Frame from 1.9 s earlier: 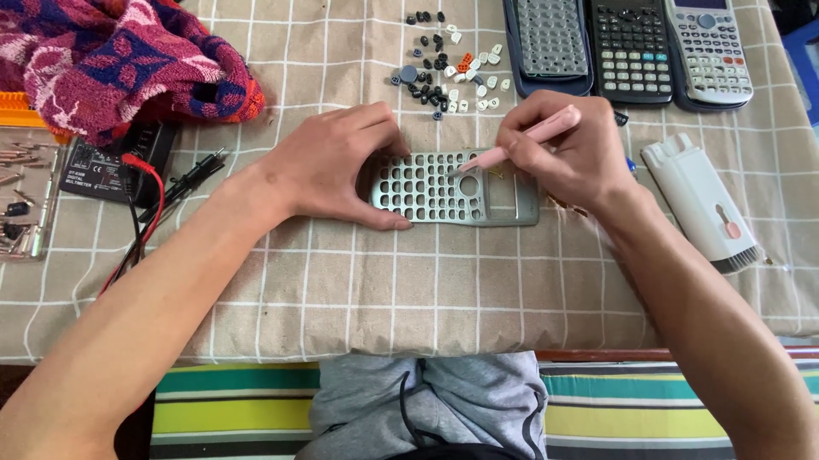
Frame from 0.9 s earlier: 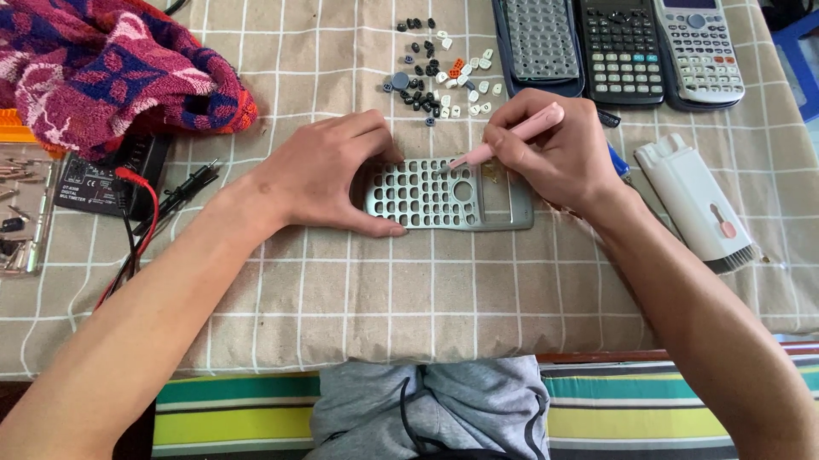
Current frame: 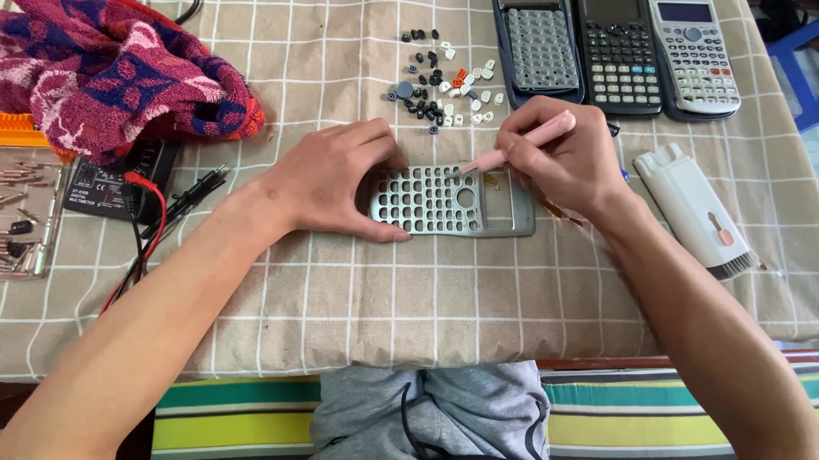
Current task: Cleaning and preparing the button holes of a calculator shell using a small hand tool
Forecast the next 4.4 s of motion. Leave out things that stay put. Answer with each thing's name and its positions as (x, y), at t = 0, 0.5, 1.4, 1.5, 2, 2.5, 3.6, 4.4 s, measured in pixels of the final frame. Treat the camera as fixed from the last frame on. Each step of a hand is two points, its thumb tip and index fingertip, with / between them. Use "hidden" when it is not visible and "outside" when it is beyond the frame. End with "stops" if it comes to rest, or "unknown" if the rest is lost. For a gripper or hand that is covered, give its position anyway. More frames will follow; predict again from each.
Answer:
pink pen-shaped cleaning tool: (517, 144) (507, 146) (514, 145) (518, 145) (510, 153) (509, 166) (499, 184) (509, 140)
right hand: (505, 135)/(502, 146) (493, 135)/(492, 146) (500, 134)/(499, 143) (504, 134)/(501, 143) (495, 143)/(493, 152) (493, 150)/(492, 167) (483, 171)/(499, 211) (495, 128)/(494, 144)

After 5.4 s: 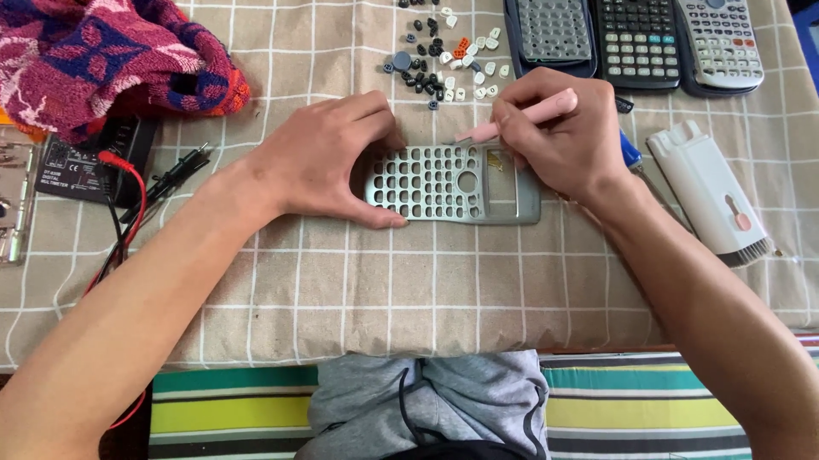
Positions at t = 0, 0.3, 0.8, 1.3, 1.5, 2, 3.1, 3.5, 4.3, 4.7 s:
pink pen-shaped cleaning tool: (517, 120) (530, 115) (525, 134) (521, 120) (524, 132) (527, 118) (523, 140) (521, 147) (523, 170) (522, 163)
right hand: (506, 107)/(501, 120) (518, 96)/(510, 111) (519, 119)/(508, 127) (512, 101)/(506, 120) (511, 102)/(506, 127) (516, 96)/(511, 120) (509, 119)/(504, 156) (512, 133)/(534, 191) (506, 152)/(515, 180) (513, 143)/(507, 166)

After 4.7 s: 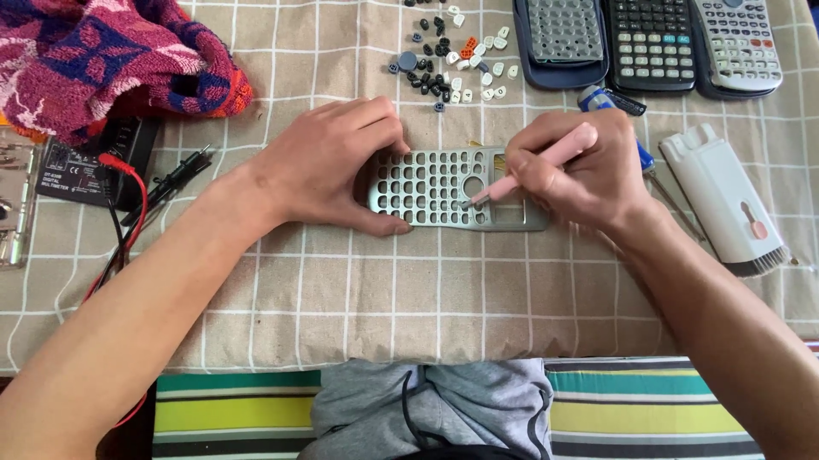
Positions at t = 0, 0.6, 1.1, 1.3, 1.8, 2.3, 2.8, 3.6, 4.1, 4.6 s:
pink pen-shaped cleaning tool: (531, 169) (536, 147) (548, 132) (548, 119) (544, 131) (536, 147) (538, 151) (536, 160) (530, 149) (535, 153)
right hand: (521, 148)/(516, 172) (521, 129)/(516, 160) (535, 114)/(524, 128) (543, 98)/(531, 119) (527, 108)/(523, 137) (528, 127)/(518, 145) (519, 134)/(512, 152) (524, 142)/(535, 173) (509, 129)/(509, 152) (510, 132)/(515, 161)

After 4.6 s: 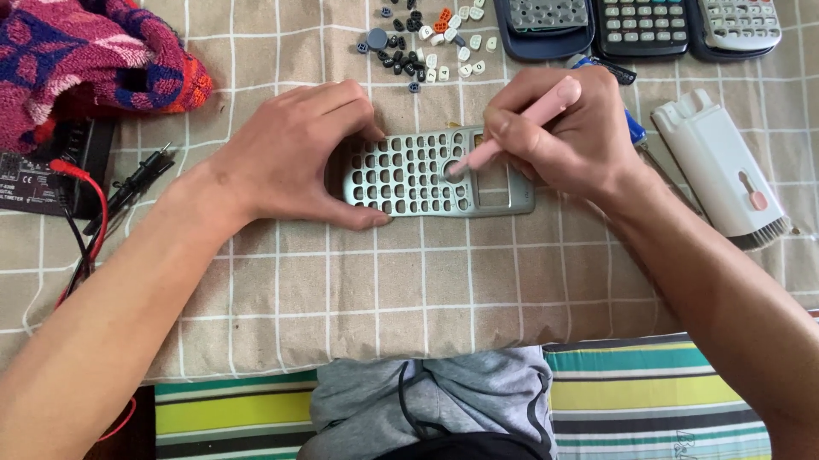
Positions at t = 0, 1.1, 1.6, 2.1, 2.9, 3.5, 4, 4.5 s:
pink pen-shaped cleaning tool: (514, 130) (519, 135) (524, 135) (526, 129) (517, 145) (530, 137) (541, 121) (538, 132)
right hand: (486, 109)/(493, 140) (496, 108)/(506, 142) (505, 109)/(526, 152) (502, 108)/(501, 127) (494, 120)/(507, 158) (508, 113)/(518, 147) (518, 99)/(518, 125) (518, 112)/(521, 139)

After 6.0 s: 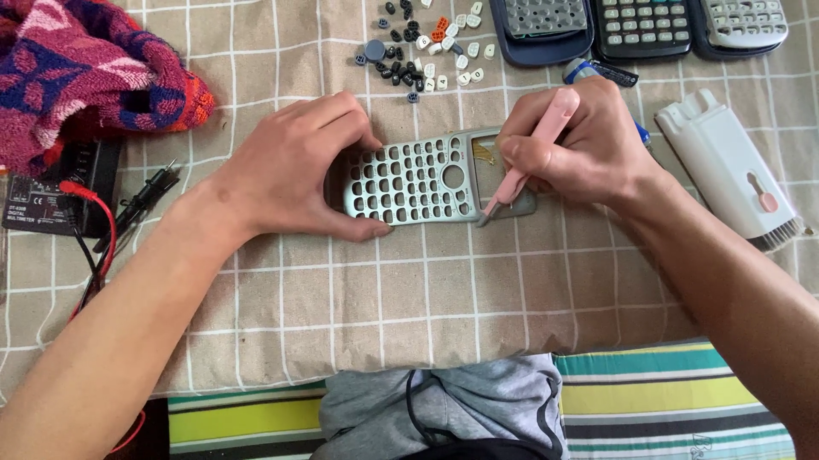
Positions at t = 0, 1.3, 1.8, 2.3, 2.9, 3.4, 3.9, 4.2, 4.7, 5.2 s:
pink pen-shaped cleaning tool: (527, 158) (520, 101) (545, 100) (536, 121) (529, 118) (540, 106) (535, 131) (549, 92) (546, 93) (545, 102)
right hand: (513, 146)/(513, 164) (492, 77)/(496, 102) (535, 70)/(527, 94) (514, 87)/(512, 126) (507, 86)/(507, 111) (523, 78)/(514, 110) (515, 103)/(517, 133) (530, 75)/(522, 98) (530, 61)/(526, 93) (523, 72)/(522, 98)

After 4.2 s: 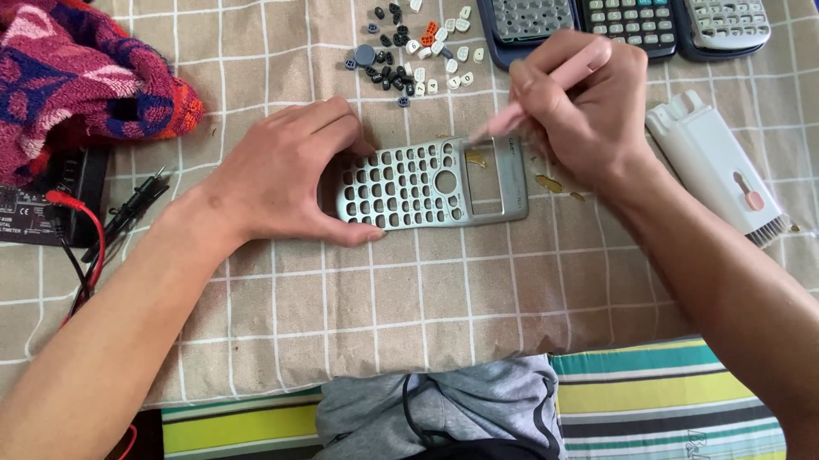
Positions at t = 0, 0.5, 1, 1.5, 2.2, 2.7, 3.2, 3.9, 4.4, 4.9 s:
pink pen-shaped cleaning tool: (537, 96) (535, 97) (534, 105) (539, 112) (535, 105) (530, 152) (534, 163) (532, 97) (507, 106) (506, 124)
right hand: (518, 79)/(511, 101) (519, 65)/(515, 97) (511, 76)/(512, 101) (515, 105)/(518, 117) (513, 113)/(514, 109) (514, 159)/(511, 163) (525, 168)/(521, 174) (513, 81)/(523, 101) (483, 79)/(505, 113) (490, 97)/(509, 129)

